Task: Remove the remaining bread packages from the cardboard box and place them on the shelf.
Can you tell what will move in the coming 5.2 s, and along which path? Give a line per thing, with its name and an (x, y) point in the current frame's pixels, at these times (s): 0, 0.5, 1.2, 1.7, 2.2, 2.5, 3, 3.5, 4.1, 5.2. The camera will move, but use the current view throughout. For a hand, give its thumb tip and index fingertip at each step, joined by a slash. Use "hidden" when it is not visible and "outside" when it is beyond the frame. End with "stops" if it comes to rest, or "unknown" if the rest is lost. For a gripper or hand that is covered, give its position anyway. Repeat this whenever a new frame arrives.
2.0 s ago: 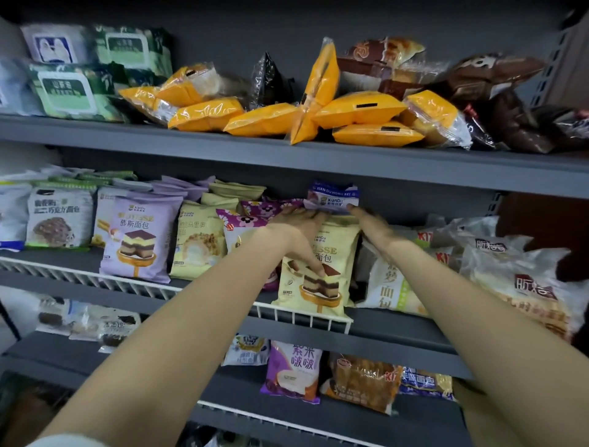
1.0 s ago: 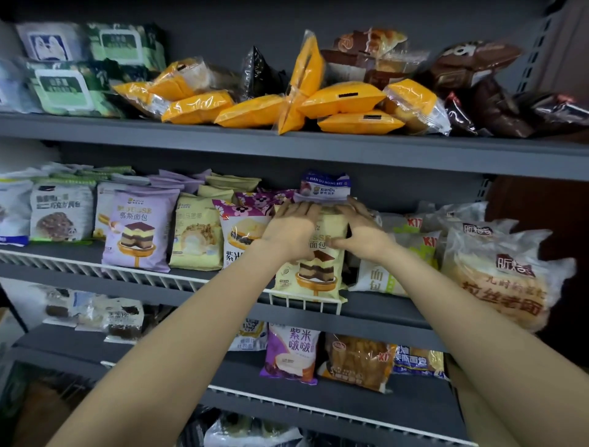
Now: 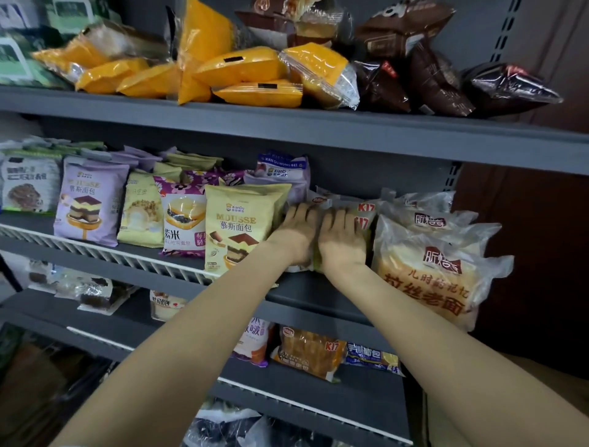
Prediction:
green and white K17 bread package: (322, 241) (333, 248) (336, 246) (335, 240) (336, 240) (323, 232) (323, 232) (323, 232) (323, 232) hidden
large clear bread bag with red lettering: (434, 278) (434, 278) (434, 278) (434, 278) (434, 278) (437, 286) (441, 284) (440, 280) (453, 288) hidden
white and blue bread packet: (70, 282) (70, 282) hidden hidden hidden hidden hidden hidden hidden (40, 278)
left hand: (310, 256)/(318, 205) (326, 257)/(337, 199) (325, 263)/(337, 205) (329, 245)/(333, 202) (348, 222)/(358, 200) (439, 292)/(429, 222) (434, 314)/(440, 229) (414, 303)/(420, 224) (313, 248)/(314, 234) (58, 306)/(54, 281)
right hand: (320, 266)/(329, 255) (354, 204)/(362, 214) (343, 203)/(350, 210) (346, 202)/(348, 203) (384, 189)/(379, 191) (436, 231)/(436, 215) (448, 227)/(459, 213) (435, 292)/(432, 230) (340, 268)/(326, 242) (78, 305)/(66, 279)

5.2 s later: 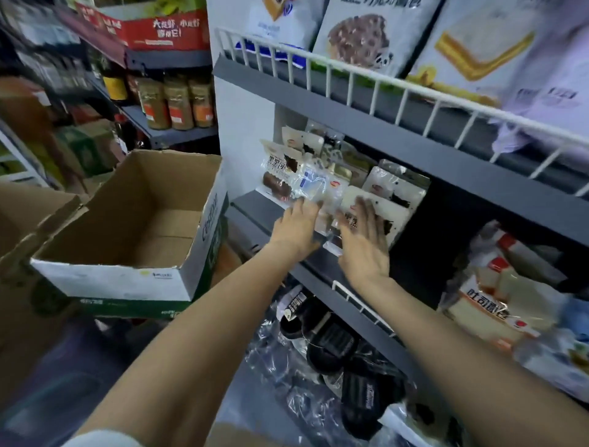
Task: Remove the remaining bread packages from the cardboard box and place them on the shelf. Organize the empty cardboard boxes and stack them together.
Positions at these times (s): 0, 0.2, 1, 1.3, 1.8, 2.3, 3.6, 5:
white chocolate bread packet: (279, 175) (279, 175) (279, 167) (285, 164) (283, 163) (279, 171) stops
white and blue bread packet: (318, 194) (330, 185) (332, 190) (339, 188) (330, 189) (335, 200) stops
white chocolate bread packet: (370, 226) (369, 224) (378, 217) (378, 217) (378, 217) (378, 217) hidden hidden
plain brown cardboard box: (28, 258) (28, 258) (28, 258) (28, 258) (28, 258) (28, 258) outside hidden
left hand: (320, 241)/(317, 201) (319, 227)/(330, 187) (287, 199)/(284, 171) (300, 189)/(288, 170) (295, 185)/(297, 160) (191, 233)/(195, 233) outside unknown
right hand: (344, 249)/(340, 205) (356, 236)/(346, 199) (314, 213)/(312, 195) (323, 210)/(315, 188) (307, 197)/(317, 156) (206, 244)/(204, 243) outside unknown

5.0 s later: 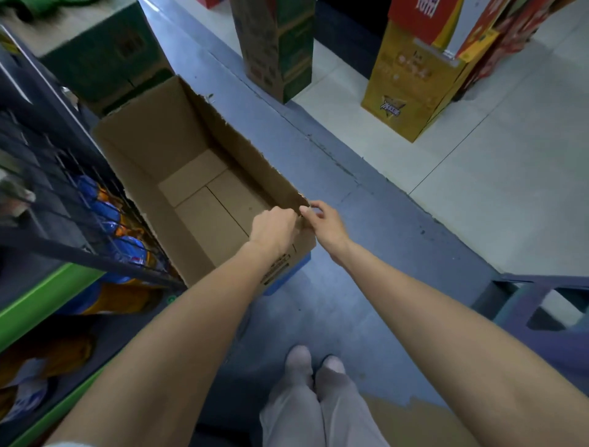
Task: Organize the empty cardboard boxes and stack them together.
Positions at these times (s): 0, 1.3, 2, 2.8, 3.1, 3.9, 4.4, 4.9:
plain brown cardboard box: (202, 189) (233, 281) stops
white and green cardboard box: outside outside outside outside outside (198, 84) (154, 122) (161, 126)
left hand: (292, 224)/(290, 222) outside outside outside outside (256, 213)/(263, 201) (197, 223)/(203, 216) (185, 243)/(185, 237)
right hand: (297, 208)/(299, 212) outside outside outside outside (299, 176)/(307, 174) (234, 184)/(247, 184) (215, 208)/(236, 212)

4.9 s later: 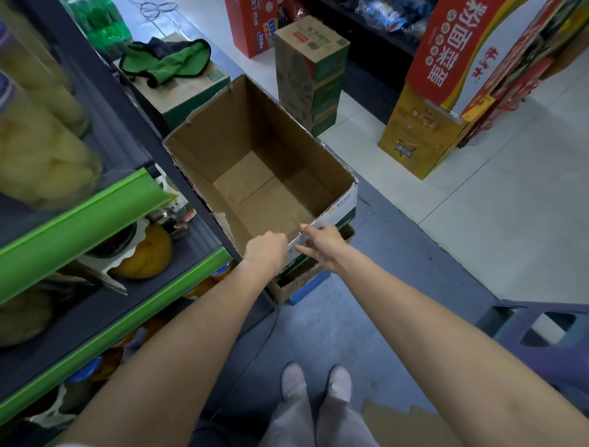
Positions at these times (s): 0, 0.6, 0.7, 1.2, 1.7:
white and green cardboard box: (260, 170) (261, 165) (256, 164) (264, 165) (276, 178)
left hand: (278, 247)/(274, 244) (287, 235)/(288, 226) (291, 228)/(289, 220) (290, 230)/(289, 228) (300, 222)/(303, 213)
right hand: (300, 226)/(306, 229) (309, 213)/(305, 221) (311, 210)/(307, 216) (314, 213)/(313, 223) (323, 207)/(344, 196)

